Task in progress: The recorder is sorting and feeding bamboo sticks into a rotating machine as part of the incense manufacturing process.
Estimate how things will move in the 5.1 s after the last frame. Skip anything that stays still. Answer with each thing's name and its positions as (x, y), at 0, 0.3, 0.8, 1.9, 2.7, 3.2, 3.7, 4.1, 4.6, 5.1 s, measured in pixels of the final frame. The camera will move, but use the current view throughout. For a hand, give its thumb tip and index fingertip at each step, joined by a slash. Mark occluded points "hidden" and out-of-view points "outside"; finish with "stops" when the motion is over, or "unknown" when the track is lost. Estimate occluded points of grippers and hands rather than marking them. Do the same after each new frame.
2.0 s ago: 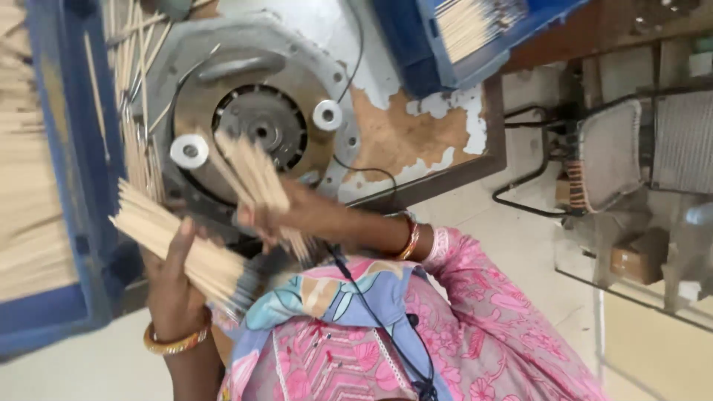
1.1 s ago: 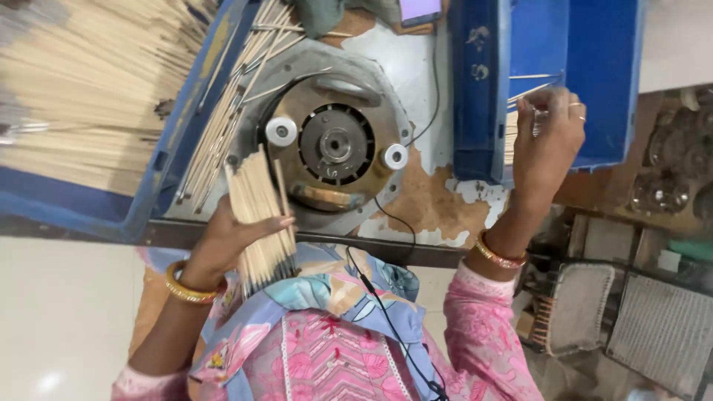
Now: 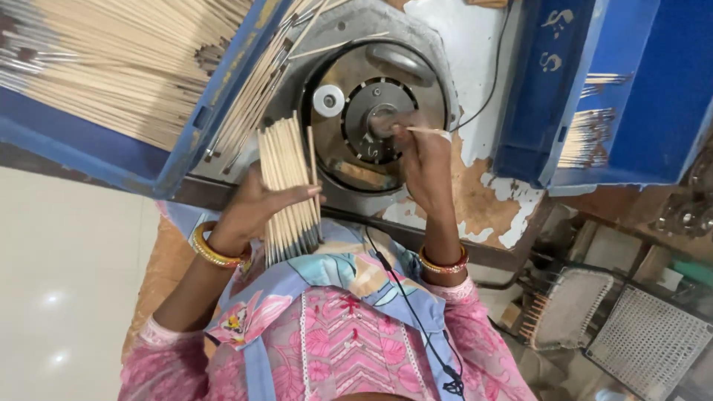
large bundle of wooden brush sticks: (290, 187) (299, 188) (279, 193) (297, 185) (300, 187) (273, 194) (287, 167) (275, 182) (286, 183) (309, 177)
small bunch of wooden brush sticks: (421, 131) (395, 176) (395, 126) (353, 177) (339, 183) (380, 126) (438, 136) (386, 124) (380, 123) (338, 180)
left hand: (310, 193)/(305, 176) (329, 193)/(324, 157) (300, 192)/(300, 178) (327, 200)/(326, 169) (329, 201)/(329, 169) (295, 185)/(291, 171) (313, 168)/(309, 155) (300, 182)/(298, 164) (301, 166)/(299, 155) (333, 200)/(335, 176)
right hand: (402, 128)/(392, 128) (408, 185)/(407, 185) (391, 130)/(387, 123) (375, 186)/(378, 175) (366, 191)/(365, 175) (391, 133)/(395, 118) (417, 154)/(414, 131) (391, 138)/(392, 123) (411, 148)/(408, 120) (369, 190)/(364, 170)

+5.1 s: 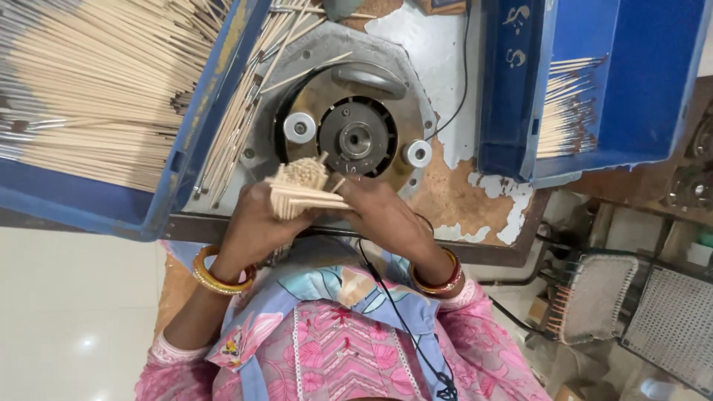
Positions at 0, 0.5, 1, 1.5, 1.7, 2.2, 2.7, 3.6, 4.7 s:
large bundle of wooden brush sticks: (292, 198) (264, 210) (270, 187) (274, 204) (289, 191) (264, 206) (277, 205) (262, 208) (281, 204)
small bunch of wooden brush sticks: (321, 198) (352, 135) (404, 146) (362, 166) (350, 189) (353, 141) (354, 134) (348, 141) (367, 161)
left hand: (318, 217)/(317, 194) (275, 198)/(275, 186) (300, 186)/(291, 173) (301, 206)/(293, 185) (316, 199)/(310, 170) (284, 200)/(279, 184) (291, 185)/(291, 178) (276, 194)/(276, 183) (306, 213)/(298, 186)
right hand: (352, 203)/(345, 185) (373, 150)/(368, 128) (403, 169)/(397, 148) (357, 175)/(350, 157) (369, 193)/(363, 171) (368, 153)/(358, 129) (393, 157)/(387, 127) (376, 153)/(372, 128) (356, 177)/(356, 158)

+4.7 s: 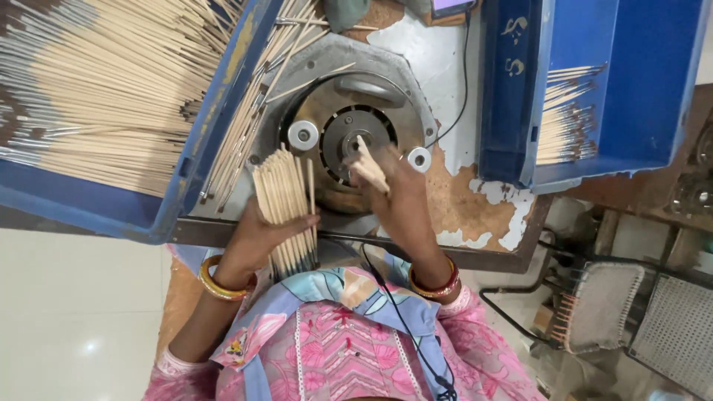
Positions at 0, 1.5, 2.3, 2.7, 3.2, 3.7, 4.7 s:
large bundle of wooden brush sticks: (286, 212) (274, 213) (275, 217) (278, 192) (279, 209) (278, 216) (269, 215)
small bunch of wooden brush sticks: (370, 169) (355, 149) (352, 149) (422, 171) (375, 169) (357, 158) (351, 145)
left hand: (310, 220)/(303, 194) (290, 206)/(289, 195) (291, 209)/(287, 195) (307, 193)/(300, 182) (302, 216)/(296, 199) (296, 204)/(293, 197) (282, 209)/(283, 198)
right hand: (359, 185)/(359, 167) (367, 160)/(367, 144) (370, 160)/(367, 136) (395, 182)/(398, 164) (369, 178)/(360, 158) (390, 172)/(384, 137) (379, 164)/(372, 138)

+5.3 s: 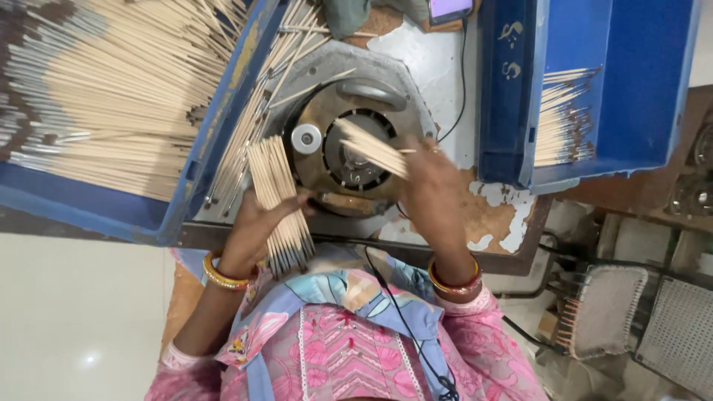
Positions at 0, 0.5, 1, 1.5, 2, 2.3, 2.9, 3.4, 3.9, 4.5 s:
large bundle of wooden brush sticks: (280, 205) (280, 217) (267, 216) (289, 212) (273, 220) (294, 208) (280, 210) (289, 215) (282, 215) (303, 214)
small bunch of wooden brush sticks: (377, 149) (352, 183) (352, 148) (335, 212) (347, 152) (320, 211) (354, 149) (368, 157) (347, 151) (361, 166)
left hand: (301, 207)/(300, 192) (305, 221)/(297, 198) (287, 203)/(283, 193) (305, 210)/(309, 189) (289, 206)/(286, 196) (321, 223)/(320, 203) (300, 213)/(296, 198) (307, 204)/(304, 193) (298, 208)/(295, 196) (326, 222)/(324, 200)
right hand: (393, 170)/(389, 150) (344, 191)/(342, 169) (379, 165)/(375, 136) (356, 216)/(352, 196) (369, 161)/(367, 138) (351, 216)/(341, 194) (370, 167)/(369, 151) (392, 169)/(394, 146) (369, 163)/(369, 138) (344, 191)/(350, 196)

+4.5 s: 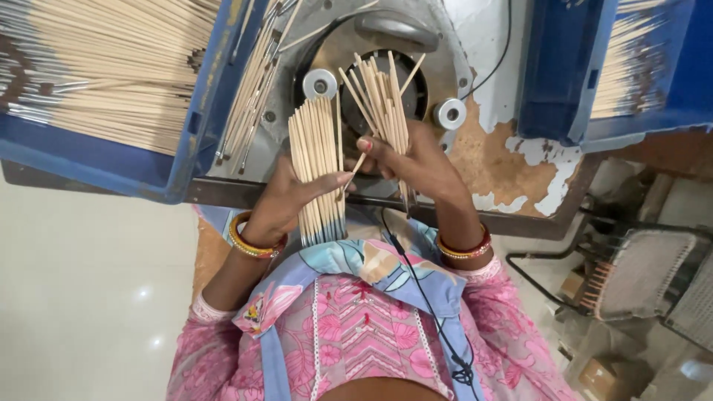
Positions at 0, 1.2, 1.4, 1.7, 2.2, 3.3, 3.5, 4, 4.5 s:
large bundle of wooden brush sticks: (319, 170) (313, 180) (312, 180) (280, 187) (283, 182) outside outside (42, 35) outside
small bunch of wooden brush sticks: (384, 117) (393, 121) (395, 123) (368, 175) (616, 64) hidden hidden hidden hidden
left hand: (344, 180)/(343, 155) (342, 192)/(336, 164) (339, 189)/(332, 172) (292, 183)/(286, 155) (305, 173)/(294, 165) outside outside (95, 52)/(78, 28) outside
right hand: (364, 146)/(372, 152) (367, 141)/(362, 116) (371, 137)/(364, 120) (367, 203)/(360, 180) (579, 95)/(576, 91) (608, 72)/(615, 60) (607, 73)/(615, 60) (597, 75)/(603, 72) (597, 76)/(602, 78)

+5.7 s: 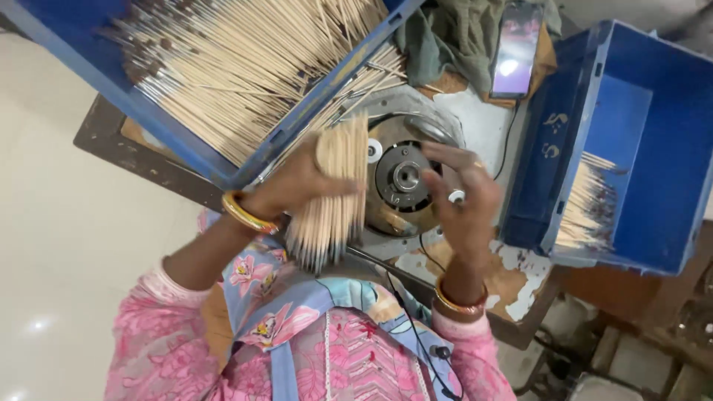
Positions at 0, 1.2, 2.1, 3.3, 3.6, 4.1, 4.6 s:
large bundle of wooden brush sticks: (332, 192) (316, 218) (319, 223) (332, 214) (333, 199) (328, 217) (317, 217)
few wooden brush sticks: hidden (424, 182) (415, 175) (437, 198) (454, 205) (441, 190) (407, 178)
left hand: (355, 190)/(348, 142) (333, 203)/(332, 183) (338, 210)/(335, 189) (355, 213)/(353, 182) (357, 200)/(350, 176) (346, 209)/(340, 184) (334, 193)/(331, 185)
right hand: (434, 167)/(443, 151) (424, 180)/(425, 180) (421, 188)/(421, 180) (408, 200)/(408, 181) (440, 208)/(441, 188) (418, 200)/(410, 188) (428, 196)/(428, 173)

